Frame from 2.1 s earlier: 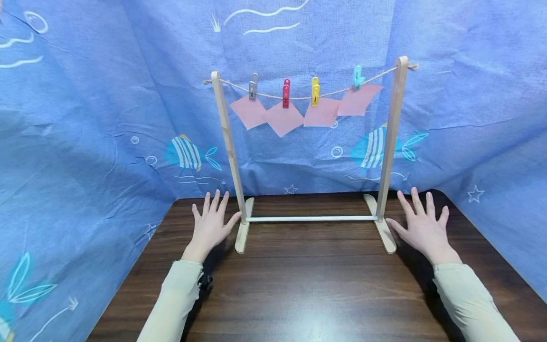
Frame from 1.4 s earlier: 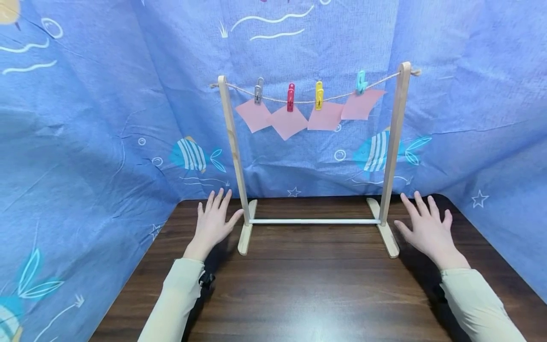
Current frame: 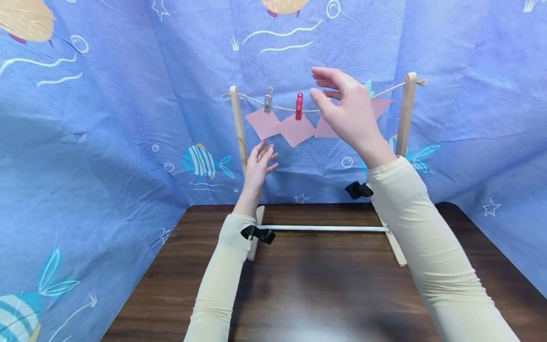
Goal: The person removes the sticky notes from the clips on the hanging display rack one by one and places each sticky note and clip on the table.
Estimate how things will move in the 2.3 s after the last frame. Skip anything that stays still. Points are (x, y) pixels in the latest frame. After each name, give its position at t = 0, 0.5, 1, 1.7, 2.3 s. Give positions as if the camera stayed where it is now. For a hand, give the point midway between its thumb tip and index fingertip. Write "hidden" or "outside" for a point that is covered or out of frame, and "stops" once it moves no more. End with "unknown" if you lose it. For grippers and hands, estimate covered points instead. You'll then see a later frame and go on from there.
grey clothespin: (268, 100) (268, 100) (268, 103) (267, 93) (283, 93)
right hand: (313, 78) (267, 82) (266, 89) (266, 81) (282, 80)

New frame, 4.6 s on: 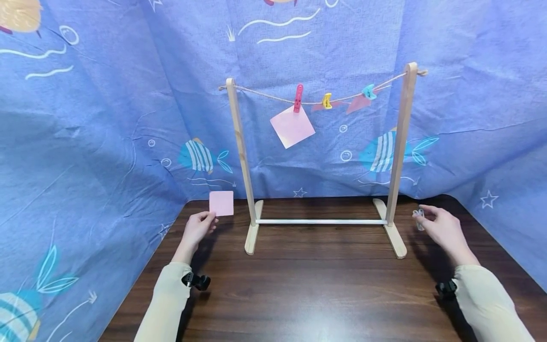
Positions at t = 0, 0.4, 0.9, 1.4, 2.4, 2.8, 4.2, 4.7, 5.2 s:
pink sticky note: (221, 203) (229, 215) (230, 222) (230, 225) (232, 226) (233, 227) hidden hidden hidden
grey clothespin: (420, 219) (413, 231) (414, 235) (413, 235) (413, 236) (412, 234) hidden hidden hidden
left hand: (213, 215) (222, 226) (222, 233) (221, 236) (217, 231) (222, 208) (275, 149) (287, 145) (290, 146)
right hand: (421, 211) (415, 224) (415, 228) (413, 228) (413, 223) (412, 195) (355, 83) (312, 70) (302, 77)

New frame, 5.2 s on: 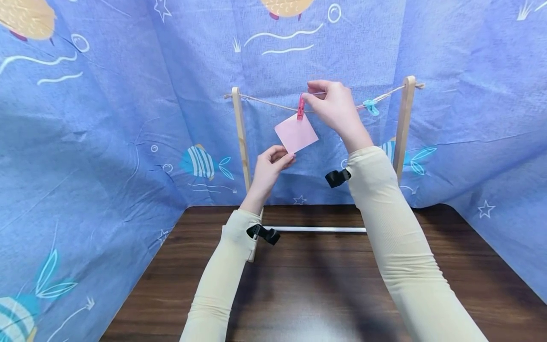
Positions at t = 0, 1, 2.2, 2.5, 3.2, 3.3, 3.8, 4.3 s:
pink sticky note: (296, 133) (295, 138) (295, 138) (293, 146) (295, 143) (294, 144) (283, 145) (260, 148)
red clothespin: (301, 107) (300, 112) (301, 105) (303, 100) (303, 96) (304, 96) (314, 98) (357, 100)
left hand: (293, 152) (292, 155) (292, 157) (292, 158) (288, 160) (287, 159) (276, 161) (250, 162)
right hand: (306, 86) (300, 95) (302, 88) (304, 84) (305, 80) (306, 80) (316, 83) (362, 85)

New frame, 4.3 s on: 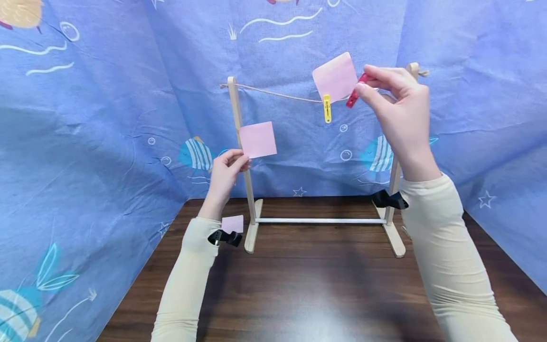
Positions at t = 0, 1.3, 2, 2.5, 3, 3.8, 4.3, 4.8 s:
pink sticky note: (258, 140) (204, 179) (204, 200) (204, 209) (206, 215) (206, 223) (206, 226) (205, 228)
red clothespin: (357, 90) (441, 170) (437, 208) (432, 225) (429, 231) (429, 237) stops
left hand: (248, 154) (192, 191) (192, 210) (192, 218) (192, 225) (193, 231) (191, 232) (188, 233)
right hand: (362, 74) (441, 154) (434, 193) (432, 210) (428, 220) (427, 227) stops

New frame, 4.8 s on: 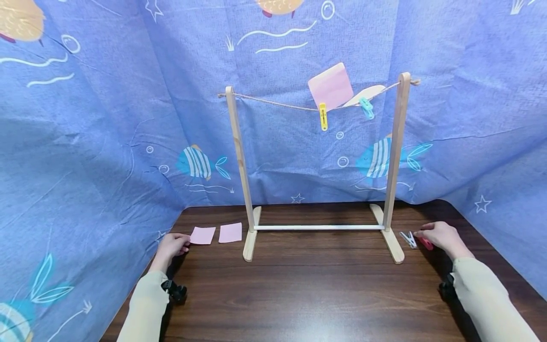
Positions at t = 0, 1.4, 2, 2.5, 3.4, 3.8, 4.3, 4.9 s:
pink sticky note: (331, 87) (331, 87) (331, 87) (331, 87) (331, 87) (327, 102) (323, 119) (328, 124)
yellow clothespin: (323, 117) (323, 117) (323, 117) (323, 117) (324, 115) (325, 112) (323, 102) (322, 102)
left hand: (186, 241) (191, 189) (224, 166) (253, 153) (271, 152) (280, 153) (289, 150) (305, 140)
right hand: (425, 232) (433, 145) (397, 126) (342, 129) (322, 126) (324, 117) (324, 97) (317, 88)

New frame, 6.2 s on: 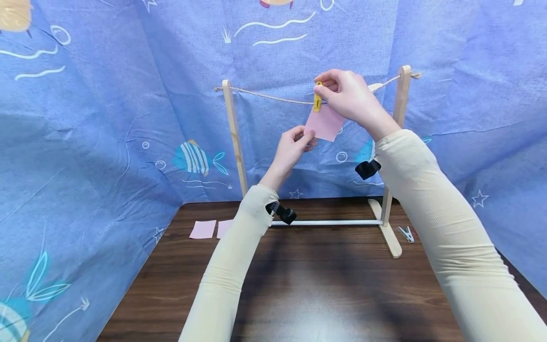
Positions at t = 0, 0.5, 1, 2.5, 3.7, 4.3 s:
pink sticky note: (326, 123) (320, 125) (311, 129) (192, 138) (170, 228) (182, 236)
yellow clothespin: (318, 97) (319, 85) (322, 85) (441, 86) (493, 222) (478, 227)
left hand: (317, 132) (312, 134) (302, 137) (184, 150) (161, 240) (171, 249)
right hand: (315, 82) (319, 69) (322, 71) (443, 73) (497, 210) (486, 217)

